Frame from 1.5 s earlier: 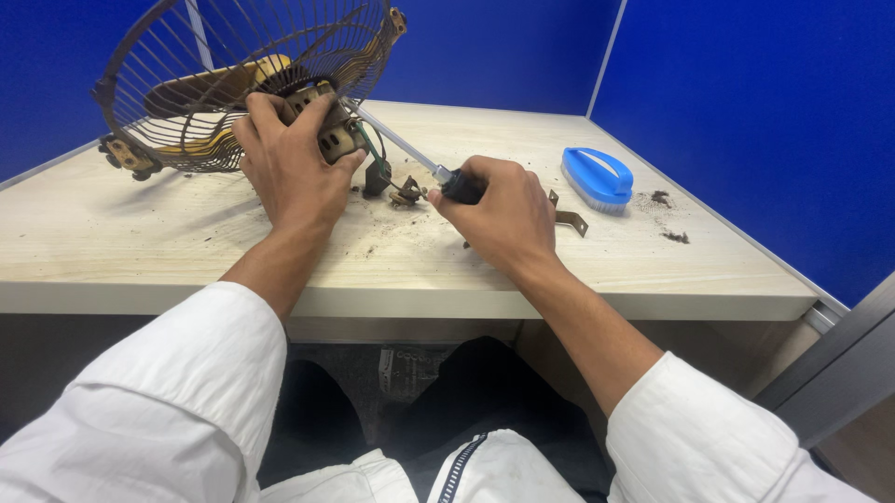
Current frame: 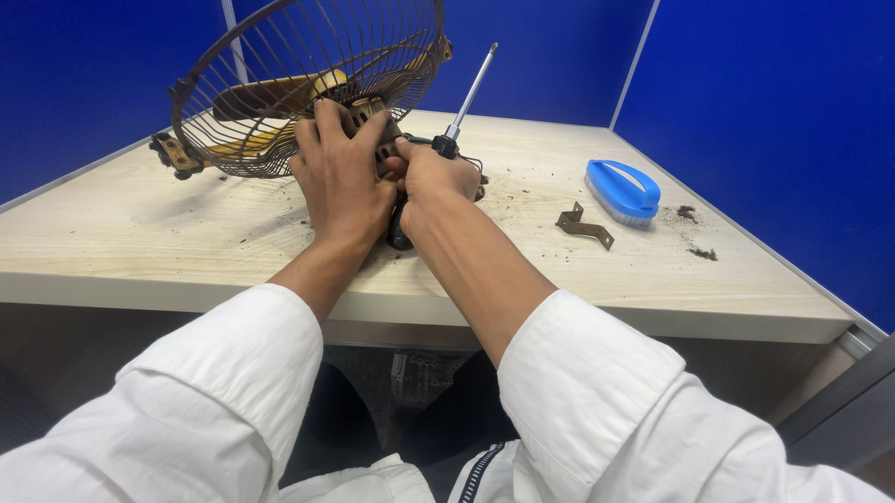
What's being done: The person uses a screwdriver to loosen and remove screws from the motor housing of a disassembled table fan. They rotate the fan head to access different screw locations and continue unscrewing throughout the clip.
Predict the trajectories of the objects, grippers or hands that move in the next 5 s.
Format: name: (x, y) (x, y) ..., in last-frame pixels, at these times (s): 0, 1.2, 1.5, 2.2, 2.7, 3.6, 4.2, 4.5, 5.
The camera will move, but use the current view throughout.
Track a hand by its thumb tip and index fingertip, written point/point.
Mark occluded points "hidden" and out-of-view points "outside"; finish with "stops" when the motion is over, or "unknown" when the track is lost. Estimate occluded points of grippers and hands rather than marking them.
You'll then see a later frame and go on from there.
black-handled screwdriver: (446, 144) (454, 157) (457, 159) (457, 157) (455, 158) (460, 177) (470, 172) stops
left hand: (393, 179)/(385, 119) (398, 181)/(388, 125) (400, 183)/(388, 128) (395, 183)/(388, 127) (395, 183)/(387, 131) (408, 185)/(388, 129) (393, 143)/(378, 116) (390, 141)/(389, 129) (389, 134)/(376, 117)
right hand: (401, 144)/(405, 149) (411, 149)/(416, 160) (413, 152)/(414, 161) (410, 150)/(413, 158) (409, 146)/(414, 157) (439, 159)/(430, 164) (436, 158)/(431, 161) stops

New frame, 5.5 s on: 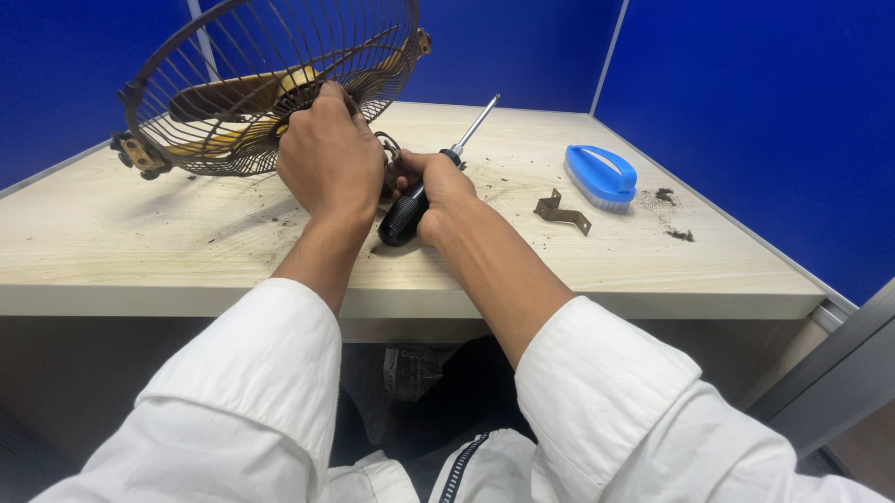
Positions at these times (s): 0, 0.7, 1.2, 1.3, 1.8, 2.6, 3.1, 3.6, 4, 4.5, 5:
left hand: (356, 117)/(348, 115) (365, 123)/(351, 119) (367, 112)/(358, 116) (374, 130)/(366, 134) (374, 141)/(369, 143) (382, 159)/(375, 151) (383, 175)/(375, 170) (395, 225)/(397, 205) (425, 233)/(420, 214) (421, 214)/(426, 203) (409, 193)/(425, 183)
right hand: (401, 153)/(399, 160) (403, 156)/(401, 161) (400, 156)/(398, 160) (401, 155)/(401, 161) (398, 157)/(403, 165) (400, 158)/(399, 162) (403, 154)/(401, 159) (405, 160)/(405, 165) (416, 157)/(416, 164) (415, 163)/(423, 171) (419, 168)/(430, 171)

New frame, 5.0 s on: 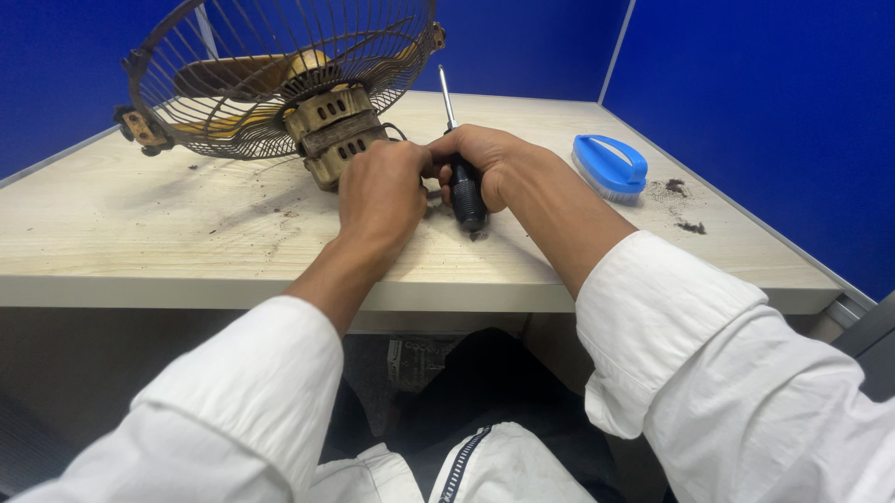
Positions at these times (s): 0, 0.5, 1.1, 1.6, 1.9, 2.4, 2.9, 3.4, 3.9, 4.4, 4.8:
left hand: (412, 180)/(429, 170) (384, 130)/(376, 108) (388, 143)/(385, 124) (387, 143)/(385, 126) (390, 137)/(392, 131) (392, 139)/(387, 143) (394, 148)/(391, 147) (395, 145)/(392, 148) (398, 152)/(385, 156) (403, 143)/(384, 139) (388, 145)/(383, 146)
right hand: (423, 155)/(433, 158) (414, 155)/(414, 159) stops

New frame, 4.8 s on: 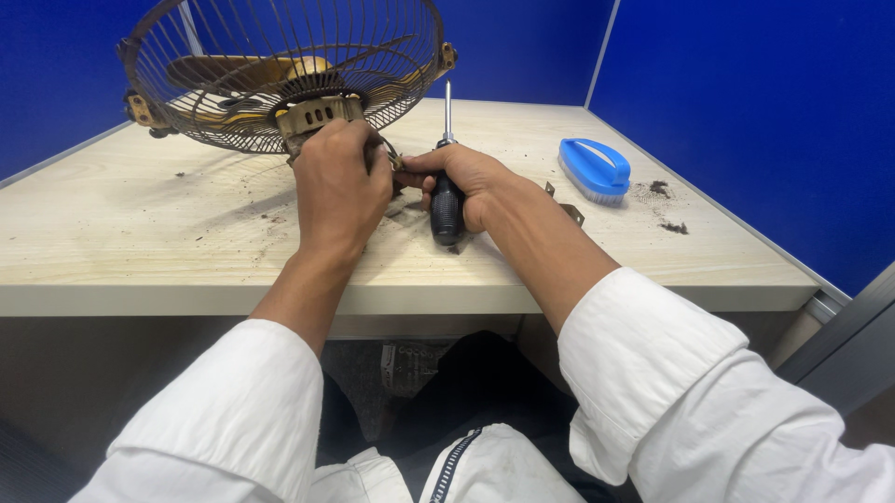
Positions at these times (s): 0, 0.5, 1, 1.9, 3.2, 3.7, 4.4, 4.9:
left hand: (379, 146)/(374, 147) (352, 242)/(341, 220) (382, 145)/(381, 135) (389, 149)/(386, 139) (393, 149)/(369, 150) (389, 152)/(377, 149) (391, 150)/(380, 139) (404, 258)/(388, 233)

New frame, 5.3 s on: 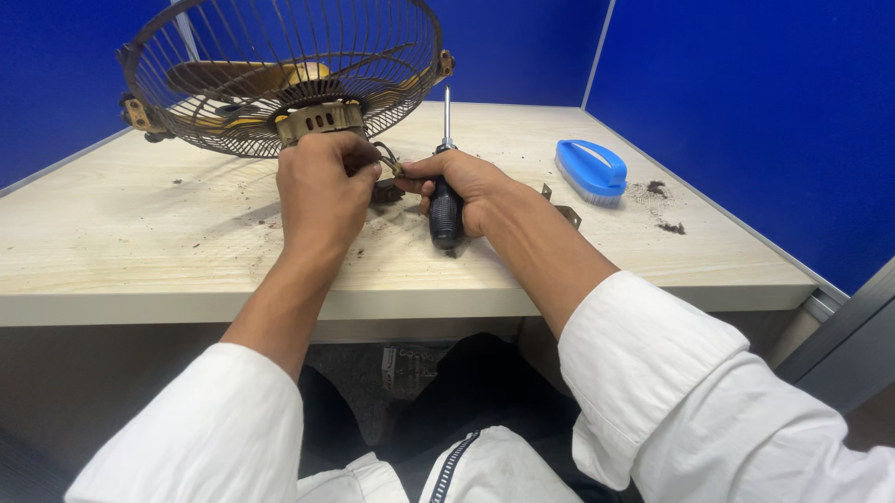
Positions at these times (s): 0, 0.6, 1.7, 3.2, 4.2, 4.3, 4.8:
left hand: (375, 165)/(376, 153) (383, 155)/(378, 148) (382, 155)/(375, 152) (388, 156)/(377, 163) (378, 150)/(374, 149) (382, 156)/(377, 152) (386, 151)/(380, 149)

